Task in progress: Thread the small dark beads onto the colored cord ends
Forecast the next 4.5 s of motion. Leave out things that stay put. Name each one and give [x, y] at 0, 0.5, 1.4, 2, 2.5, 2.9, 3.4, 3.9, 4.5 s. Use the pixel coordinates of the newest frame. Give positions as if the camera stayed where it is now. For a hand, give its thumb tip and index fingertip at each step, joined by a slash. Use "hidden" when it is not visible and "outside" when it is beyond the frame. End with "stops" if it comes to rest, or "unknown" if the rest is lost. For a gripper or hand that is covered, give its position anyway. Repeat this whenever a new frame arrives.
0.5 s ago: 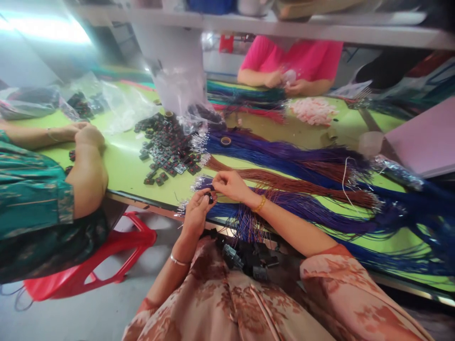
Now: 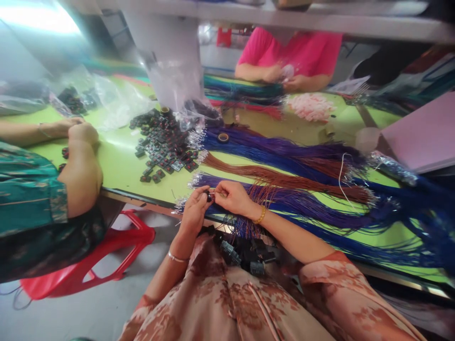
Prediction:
small black connector bead: hidden hidden hidden hidden [187, 191] [207, 195] [209, 198] [208, 204] [208, 204]
left hand: [209, 193]/[208, 188] [213, 196]/[211, 190] [262, 261]/[266, 236] [161, 183]/[163, 181] [190, 194]/[187, 184] [208, 200]/[207, 189] [213, 204]/[211, 193] [212, 208]/[209, 198] [210, 208]/[209, 198]
right hand: [217, 196]/[219, 197] [216, 196]/[217, 199] [213, 198]/[213, 200] [216, 195]/[215, 196] [214, 199]/[215, 201] [216, 198]/[220, 202] [215, 203]/[217, 205] [214, 199]/[215, 204] [203, 188]/[204, 190]

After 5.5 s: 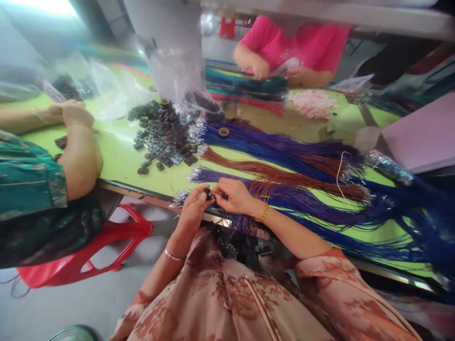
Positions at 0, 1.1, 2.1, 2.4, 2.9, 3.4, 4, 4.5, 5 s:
left hand: [208, 193]/[208, 187] [210, 192]/[207, 188] [210, 187]/[207, 183] [211, 186]/[208, 182] [210, 187]/[208, 183] [209, 186]/[207, 182] [211, 187]/[208, 183] [214, 189]/[211, 185] [271, 259]/[278, 242]
right hand: [218, 196]/[217, 197] [214, 195]/[215, 198] [217, 161]/[217, 160] [218, 162]/[218, 161] [207, 154]/[206, 156] [216, 177]/[217, 180] [217, 187]/[219, 189] [219, 188]/[220, 191] [214, 189]/[215, 190]

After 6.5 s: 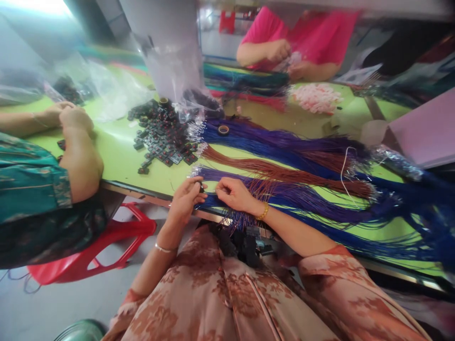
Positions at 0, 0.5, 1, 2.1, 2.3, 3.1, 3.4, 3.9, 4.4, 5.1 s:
small black connector bead: [200, 188] [208, 191] [212, 195] [211, 199] [212, 200] [211, 189] [213, 189] [215, 189] [213, 188] [212, 187]
left hand: [200, 182]/[199, 178] [209, 188]/[210, 183] [214, 192]/[213, 188] [216, 201]/[215, 197] [216, 199]/[215, 195] [211, 186]/[210, 182] [212, 186]/[211, 182] [216, 186]/[213, 183] [214, 184]/[212, 182] [213, 184]/[212, 181]
right hand: [218, 191]/[220, 195] [218, 192]/[222, 197] [217, 195]/[220, 200] [209, 182]/[209, 178] [208, 174]/[208, 176] [222, 189]/[223, 191] [221, 190]/[222, 192] [221, 191]/[223, 194] [207, 160]/[208, 163] [222, 186]/[223, 188]

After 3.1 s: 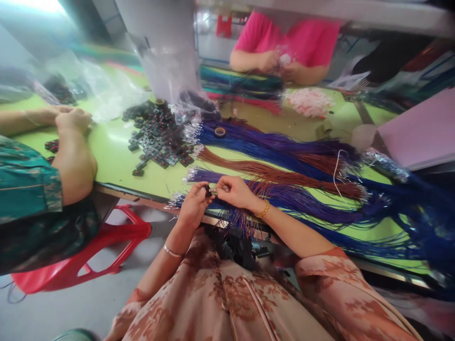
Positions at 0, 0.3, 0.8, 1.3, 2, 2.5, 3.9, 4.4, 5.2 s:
small black connector bead: [138, 172] [138, 172] [138, 172] [138, 172] [138, 172] [138, 172] [136, 173] [137, 182] [190, 193]
left hand: [207, 188]/[206, 184] [208, 188]/[207, 185] [213, 188]/[210, 185] [211, 187]/[209, 184] [209, 186]/[208, 183] [211, 188]/[209, 184] [139, 177]/[140, 174] [151, 179]/[146, 174] [186, 188]/[189, 185]
right hand: [218, 192]/[219, 194] [217, 192]/[219, 194] [217, 193]/[219, 197] [203, 162]/[205, 165] [218, 188]/[219, 191] [215, 189]/[218, 193] [204, 194]/[204, 196] [204, 190]/[203, 191] [201, 193]/[202, 193]

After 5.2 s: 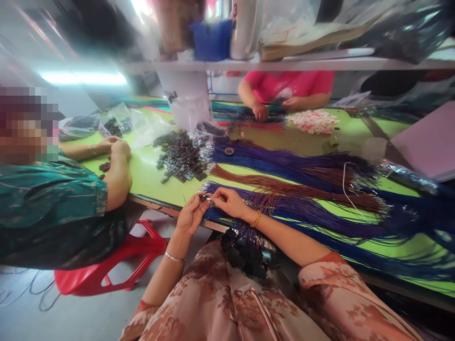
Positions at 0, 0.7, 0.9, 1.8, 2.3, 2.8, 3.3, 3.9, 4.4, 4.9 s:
small black connector bead: [205, 197] [208, 202] [209, 202] [210, 205] [209, 201] [212, 198] [214, 199] [215, 198] stops
left hand: [201, 197]/[204, 194] [206, 198]/[210, 196] [207, 198]/[210, 196] [213, 209]/[213, 205] [212, 203]/[210, 197] [212, 197]/[211, 192] [212, 198]/[212, 192] [216, 196]/[214, 192] stops
right hand: [214, 201]/[215, 202] [216, 204]/[216, 205] [215, 205]/[216, 206] [217, 194]/[217, 196] [214, 187]/[214, 189] [217, 195]/[221, 198] [219, 200]/[221, 203] [219, 200]/[220, 203] [222, 175]/[223, 176] [211, 170]/[210, 172]

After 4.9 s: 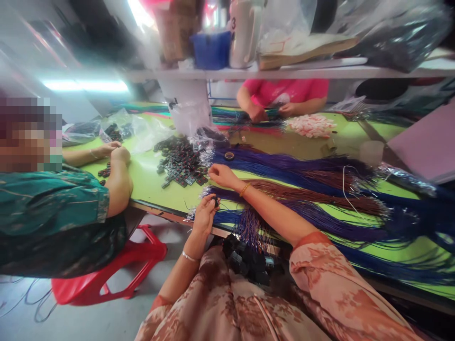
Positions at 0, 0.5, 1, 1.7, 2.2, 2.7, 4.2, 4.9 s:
left hand: [216, 200]/[215, 196] [216, 200]/[214, 195] [215, 200]/[214, 195] [218, 201]/[215, 197] [238, 222]/[244, 216] [214, 202]/[218, 195] [209, 199]/[209, 194] [214, 204]/[209, 201]
right hand: [212, 175]/[210, 176] [220, 194]/[221, 197] [221, 200]/[223, 201] [220, 200]/[221, 202] [221, 195]/[221, 198] [218, 206]/[218, 206] [214, 202]/[217, 205] [214, 207]/[216, 210]

